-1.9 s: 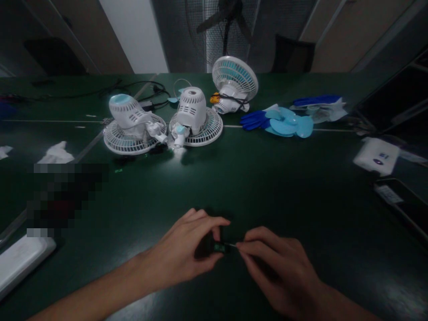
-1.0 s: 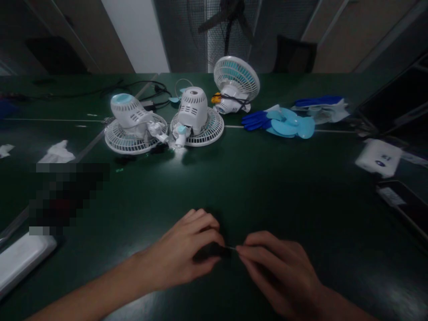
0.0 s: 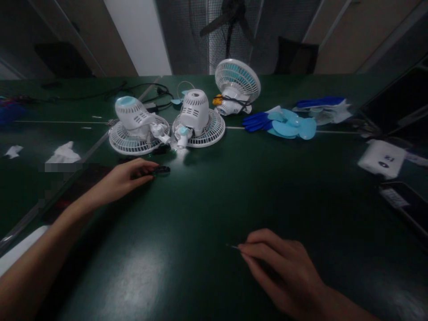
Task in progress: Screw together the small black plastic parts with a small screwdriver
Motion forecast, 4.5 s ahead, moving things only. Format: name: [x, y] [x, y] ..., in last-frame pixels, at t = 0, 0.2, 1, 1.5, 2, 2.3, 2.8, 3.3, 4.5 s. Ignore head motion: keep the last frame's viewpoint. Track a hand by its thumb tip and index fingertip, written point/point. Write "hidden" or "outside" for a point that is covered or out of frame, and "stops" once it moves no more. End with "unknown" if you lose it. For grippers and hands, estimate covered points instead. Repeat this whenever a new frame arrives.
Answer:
small screwdriver: [236, 247] [236, 247] [236, 247] [235, 245] [235, 245] [234, 247] [234, 243] [238, 237] [238, 239]
small black plastic housing: [161, 170] [162, 170] [163, 170] [186, 191] [221, 240] [223, 245] [225, 247] [223, 250] [164, 173]
small green circuit board: [152, 173] [155, 176] [162, 167] [186, 190] [221, 239] [224, 244] [226, 240] hidden hidden
left hand: [153, 178]/[158, 166] [151, 178]/[154, 172] [160, 172]/[158, 168] [185, 196]/[187, 191] [216, 245]/[220, 239] [220, 250]/[224, 245] [222, 257]/[225, 249] [221, 257]/[226, 249] [158, 170]/[160, 168]
right hand: [252, 255]/[241, 254] [251, 256]/[241, 256] [252, 254]/[241, 253] [250, 254]/[240, 253] [248, 252]/[237, 251] [248, 255]/[237, 254] [251, 252]/[238, 250] [253, 245]/[242, 243] [253, 248]/[242, 245]

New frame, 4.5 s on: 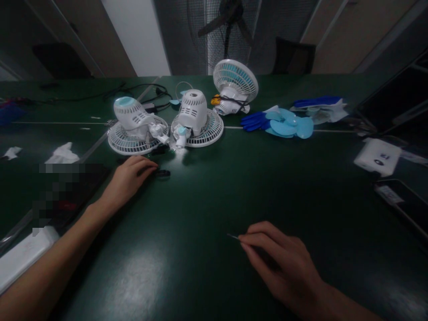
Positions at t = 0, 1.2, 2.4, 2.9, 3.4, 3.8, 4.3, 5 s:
small screwdriver: [236, 237] [236, 237] [229, 248] [231, 252] [235, 248] stops
small black plastic housing: [163, 173] [163, 173] [221, 248] [220, 250] [218, 248] [192, 196] [161, 167] [161, 167]
small green circuit board: hidden [162, 172] [219, 246] [219, 250] hidden hidden hidden [152, 164]
left hand: [157, 170]/[158, 168] [162, 177]/[162, 170] [219, 254]/[223, 246] [218, 253]/[223, 247] [214, 252]/[224, 247] [184, 199]/[193, 194] [156, 176]/[160, 165] [150, 168]/[148, 167]
right hand: [251, 246]/[240, 243] [250, 245]/[240, 244] [245, 256]/[234, 256] [248, 260]/[235, 260] [251, 252]/[240, 253] stops

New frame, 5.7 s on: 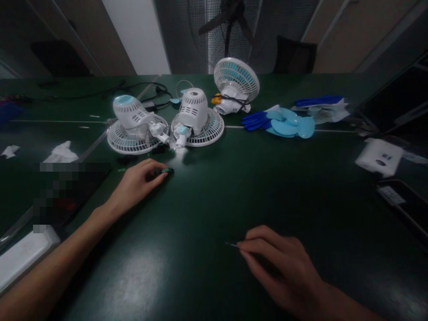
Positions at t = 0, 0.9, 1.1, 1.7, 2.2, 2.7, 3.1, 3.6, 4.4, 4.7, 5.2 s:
small screwdriver: [235, 245] [228, 253] [232, 252] [234, 250] [234, 250] [234, 250] [233, 249] [234, 250] [233, 245] [234, 247] [230, 247]
small black plastic housing: [167, 171] [222, 249] [223, 251] [173, 173] [168, 169] [168, 169] [168, 169] [167, 169] [220, 242] stops
small green circuit board: [166, 170] hidden hidden [180, 232] [181, 234] [166, 172] [166, 167] [166, 167] [220, 241] stops
left hand: [168, 177]/[170, 171] [222, 255]/[227, 248] [220, 260]/[226, 251] [171, 180]/[175, 173] [178, 235]/[184, 231] [165, 179]/[163, 176] [166, 172]/[162, 166] [166, 171]/[163, 164] [219, 251]/[226, 242] stops
right hand: [250, 251]/[240, 250] [245, 261]/[233, 258] [250, 260]/[237, 258] [250, 256]/[239, 256] [251, 256]/[239, 257] [250, 257]/[239, 257] [250, 257]/[238, 256] [249, 255]/[238, 255] [248, 253]/[237, 253] [249, 253]/[238, 252] [246, 256]/[235, 256]

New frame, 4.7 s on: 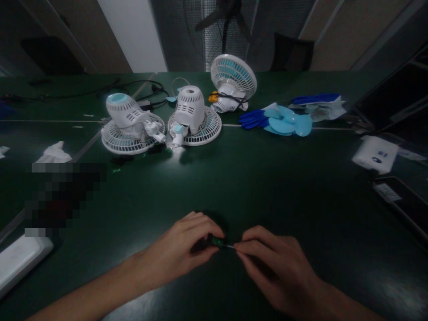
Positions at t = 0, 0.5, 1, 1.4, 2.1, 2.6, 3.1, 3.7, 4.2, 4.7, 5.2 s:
small screwdriver: [231, 247] [227, 248] [225, 248] [224, 247] [228, 246] [228, 246] [223, 249] [228, 233] [228, 251] [223, 252] [222, 244]
small black plastic housing: [217, 243] [218, 243] [218, 243] [218, 243] [216, 243] [215, 244] [217, 249] [217, 248] [216, 249] stops
left hand: [216, 250]/[223, 242] [217, 252]/[224, 242] [215, 250]/[223, 242] [217, 251]/[224, 242] [215, 251]/[225, 243] [219, 254]/[222, 246] [223, 260]/[226, 251] [220, 262]/[228, 233] [217, 257]/[230, 231] [222, 264]/[233, 234] [221, 262]/[233, 234]
right hand: [247, 252]/[235, 252] [243, 256]/[232, 256] [249, 262]/[229, 254] [245, 259]/[228, 253] [250, 256]/[235, 253] [241, 253]/[229, 249] [238, 258]/[227, 254] [243, 249]/[231, 243] [246, 258]/[232, 258] [241, 261]/[228, 259] [240, 255]/[226, 250]

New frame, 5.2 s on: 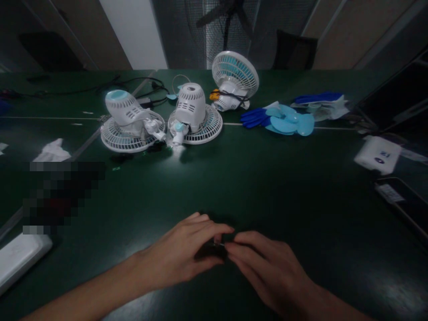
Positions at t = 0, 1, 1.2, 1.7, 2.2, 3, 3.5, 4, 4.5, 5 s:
small screwdriver: [223, 244] [228, 240] [228, 240] [228, 241] [229, 241] [228, 241] [228, 241] [227, 245] [232, 243] [227, 247]
small black plastic housing: [216, 251] [196, 204] [172, 175] [170, 174] [174, 173] [175, 174] [205, 215] [219, 241] [218, 240] [220, 243]
small green circuit board: hidden hidden hidden hidden hidden [174, 172] [204, 213] [219, 240] [218, 239] [220, 243]
left hand: [222, 262]/[233, 234] [198, 209]/[202, 200] [178, 180]/[178, 172] [161, 175]/[166, 171] [164, 176]/[166, 172] [171, 176]/[169, 172] [200, 218]/[202, 212] [214, 246]/[220, 241] [214, 244]/[219, 240] [216, 247]/[221, 242]
right hand: [241, 255]/[227, 250] [246, 251]/[232, 247] [246, 250]/[232, 247] [245, 251]/[232, 247] [245, 251]/[231, 248] [245, 250]/[231, 248] [244, 252]/[232, 248] [246, 254]/[231, 252] [250, 253]/[236, 250] [246, 255]/[231, 253]

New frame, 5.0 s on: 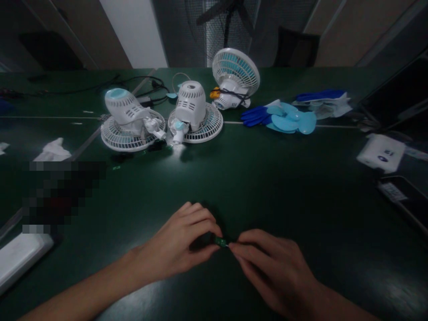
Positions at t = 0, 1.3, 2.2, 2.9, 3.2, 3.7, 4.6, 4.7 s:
small black plastic housing: [220, 243] [214, 244] [166, 168] [167, 168] [167, 168] [168, 168] [217, 235] [217, 236]
small green circuit board: [221, 242] [211, 242] hidden [156, 166] [163, 165] [165, 165] hidden hidden
left hand: [216, 247]/[221, 241] [218, 253]/[222, 245] [164, 171]/[166, 164] [156, 167]/[151, 165] [163, 168]/[160, 163] [165, 170]/[163, 163] [211, 241]/[224, 230] [211, 242]/[226, 231]

